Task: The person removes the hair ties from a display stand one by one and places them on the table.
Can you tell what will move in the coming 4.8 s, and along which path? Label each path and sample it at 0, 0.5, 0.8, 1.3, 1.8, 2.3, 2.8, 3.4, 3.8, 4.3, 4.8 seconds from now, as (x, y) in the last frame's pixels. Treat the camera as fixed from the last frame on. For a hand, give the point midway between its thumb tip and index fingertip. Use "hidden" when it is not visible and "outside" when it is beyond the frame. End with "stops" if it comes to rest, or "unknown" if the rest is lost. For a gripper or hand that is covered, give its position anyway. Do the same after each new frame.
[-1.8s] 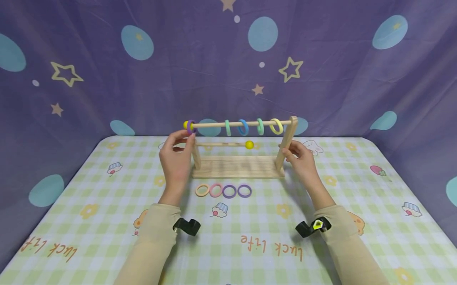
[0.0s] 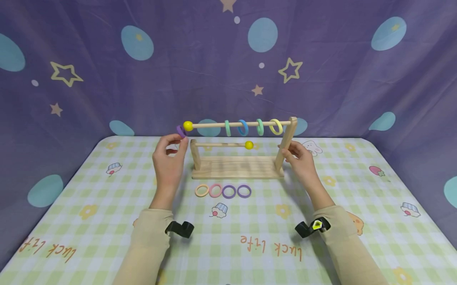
purple hair tie: (181, 131) (187, 134) (198, 138) (215, 145) (224, 150) (238, 164) (245, 177) (250, 188) (251, 194) (250, 199) (249, 202)
left hand: (176, 138) (184, 140) (192, 143) (207, 152) (216, 157) (227, 170) (233, 182) (239, 193) (240, 199) (240, 204) (239, 206)

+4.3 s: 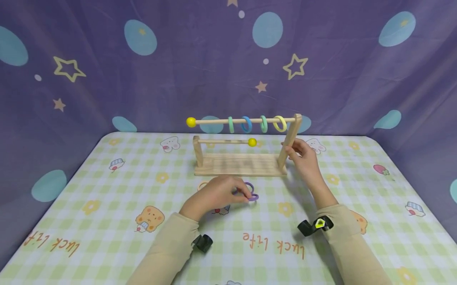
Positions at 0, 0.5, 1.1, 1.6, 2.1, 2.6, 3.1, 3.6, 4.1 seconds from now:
left hand: (242, 202) (242, 204) (245, 202) (246, 187) (239, 168) (234, 159) (231, 155) (228, 150) (224, 141)

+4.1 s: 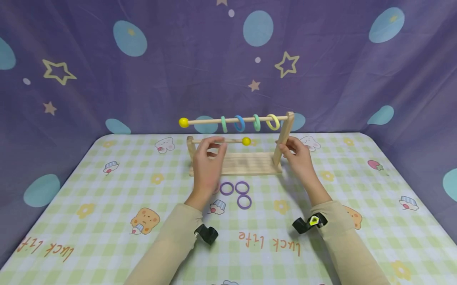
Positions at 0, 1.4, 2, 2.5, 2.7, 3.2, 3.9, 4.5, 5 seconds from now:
mint green hair tie: (224, 124) (223, 123) (215, 124) (206, 124) (203, 125) (196, 124) (186, 123) (179, 122) (177, 126)
left hand: (217, 141) (216, 131) (207, 131) (198, 132) (194, 132) (187, 133) (177, 131) (173, 131) (173, 132)

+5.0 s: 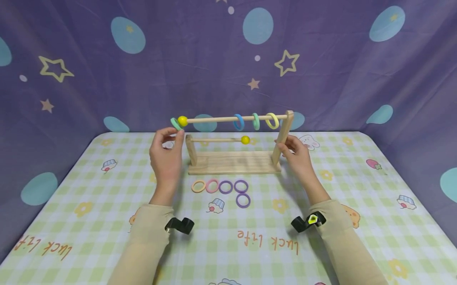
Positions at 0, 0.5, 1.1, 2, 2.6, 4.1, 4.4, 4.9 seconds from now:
mint green hair tie: (176, 124) (180, 130) (197, 138) (221, 161) (226, 174) (229, 195) (229, 196) (229, 199)
left hand: (172, 131) (176, 135) (190, 146) (210, 167) (214, 179) (216, 198) (217, 198) (219, 202)

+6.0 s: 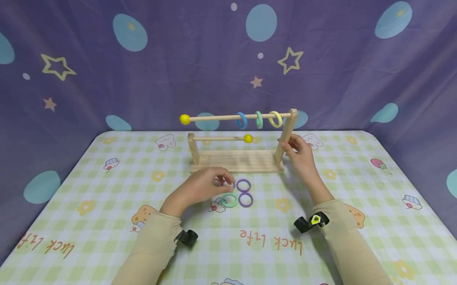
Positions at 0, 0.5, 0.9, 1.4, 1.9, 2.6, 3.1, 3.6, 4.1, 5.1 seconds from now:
blue hair tie: (242, 120) (242, 120) (242, 120) (242, 120) (242, 120) (242, 120) (242, 121) (244, 119) (242, 119) (231, 121)
left hand: (226, 187) (231, 176) (230, 164) (226, 154) (229, 142) (234, 130) (238, 128) (238, 126) (236, 126) (221, 126)

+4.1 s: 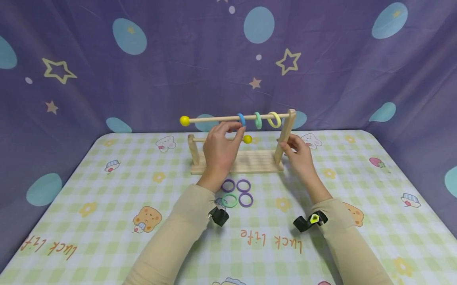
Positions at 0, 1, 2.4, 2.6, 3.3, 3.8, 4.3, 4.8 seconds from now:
blue hair tie: (241, 120) (231, 122) (211, 122) (206, 122) (192, 123) (188, 123) (184, 122) (180, 121)
left hand: (235, 127) (220, 127) (201, 128) (196, 129) (182, 130) (177, 129) stops

